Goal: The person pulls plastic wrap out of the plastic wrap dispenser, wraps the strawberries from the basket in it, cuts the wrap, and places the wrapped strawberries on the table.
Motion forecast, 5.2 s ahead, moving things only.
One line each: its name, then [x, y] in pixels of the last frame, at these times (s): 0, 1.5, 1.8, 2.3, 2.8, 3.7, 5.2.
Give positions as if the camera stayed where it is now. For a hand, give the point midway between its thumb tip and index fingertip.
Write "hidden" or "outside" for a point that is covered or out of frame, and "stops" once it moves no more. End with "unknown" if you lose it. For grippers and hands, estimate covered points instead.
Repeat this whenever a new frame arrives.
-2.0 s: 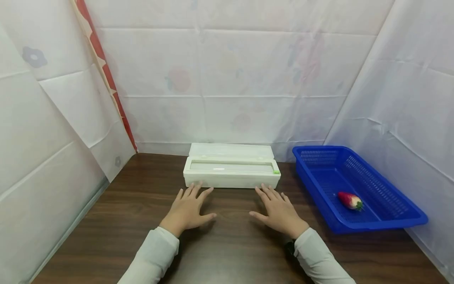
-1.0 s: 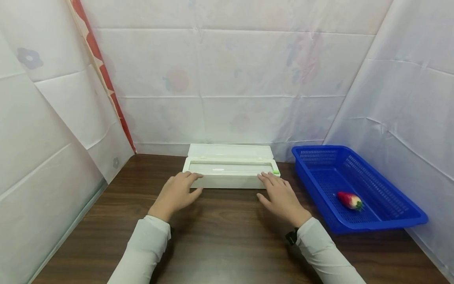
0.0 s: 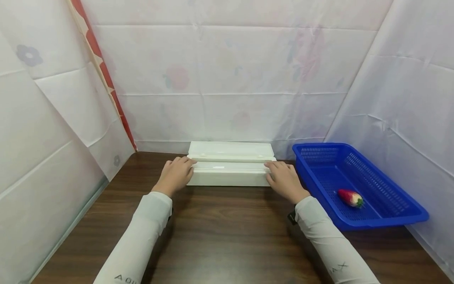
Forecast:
left hand: [188, 165] [186, 167] [187, 167] [190, 164] [190, 164] [192, 161] [190, 154]
right hand: [260, 169] [263, 168] [263, 168] [261, 167] [258, 167] [258, 164] [261, 156]

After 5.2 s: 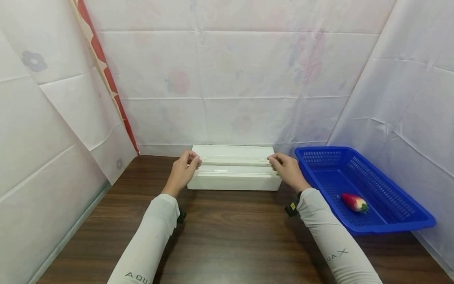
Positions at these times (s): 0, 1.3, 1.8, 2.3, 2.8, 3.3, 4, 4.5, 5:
clear plastic wrap sheet: [234, 166] [235, 164] [235, 162] [235, 159] [235, 158] [235, 156] [236, 154] stops
left hand: [192, 158] [191, 153] [190, 151] [189, 148] [188, 145] [187, 143] [185, 139] [184, 136] [184, 134]
right hand: [263, 160] [268, 157] [269, 154] [271, 151] [273, 149] [275, 146] [279, 143] [280, 141] [282, 139]

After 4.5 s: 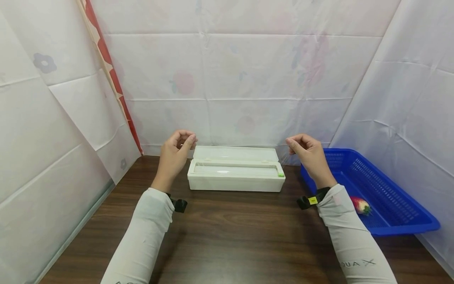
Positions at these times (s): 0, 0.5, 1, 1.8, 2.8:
left hand: [188, 136] [188, 134] [187, 132] [185, 128] [183, 125]
right hand: [282, 142] [284, 140] [285, 138] [287, 133] [291, 130]

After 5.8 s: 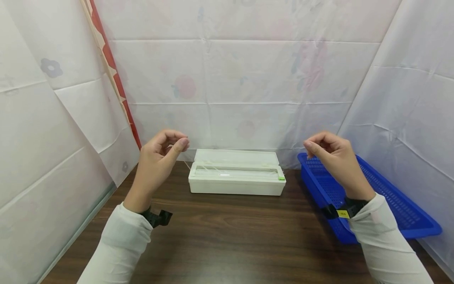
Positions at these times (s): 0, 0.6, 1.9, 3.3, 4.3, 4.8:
clear plastic wrap sheet: [243, 155] [243, 161] [242, 173] [240, 191] [241, 198] [240, 211]
left hand: [180, 140] [179, 147] [180, 158] [187, 178] [190, 198] [194, 221]
right hand: [302, 145] [303, 155] [299, 164] [281, 181] [278, 200] [278, 218]

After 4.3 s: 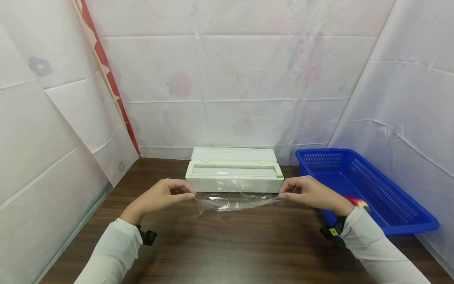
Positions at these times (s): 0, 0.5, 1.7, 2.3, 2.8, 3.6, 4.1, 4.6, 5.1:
clear plastic wrap sheet: [238, 197] [237, 210] [237, 220] [237, 222] [237, 222] [237, 222] [234, 221] stops
left hand: [186, 198] [191, 220] [189, 239] [185, 236] [186, 204] [193, 202] [187, 201] [187, 197] [185, 196]
right hand: [275, 199] [275, 217] [271, 235] [269, 240] [263, 217] [263, 206] [264, 206] [263, 204] [264, 201]

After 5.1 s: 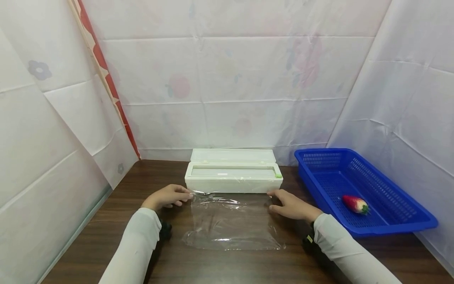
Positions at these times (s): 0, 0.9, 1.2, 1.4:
left hand: [184, 197] [187, 188] [195, 190] unknown
right hand: [263, 201] [266, 195] [267, 190] unknown

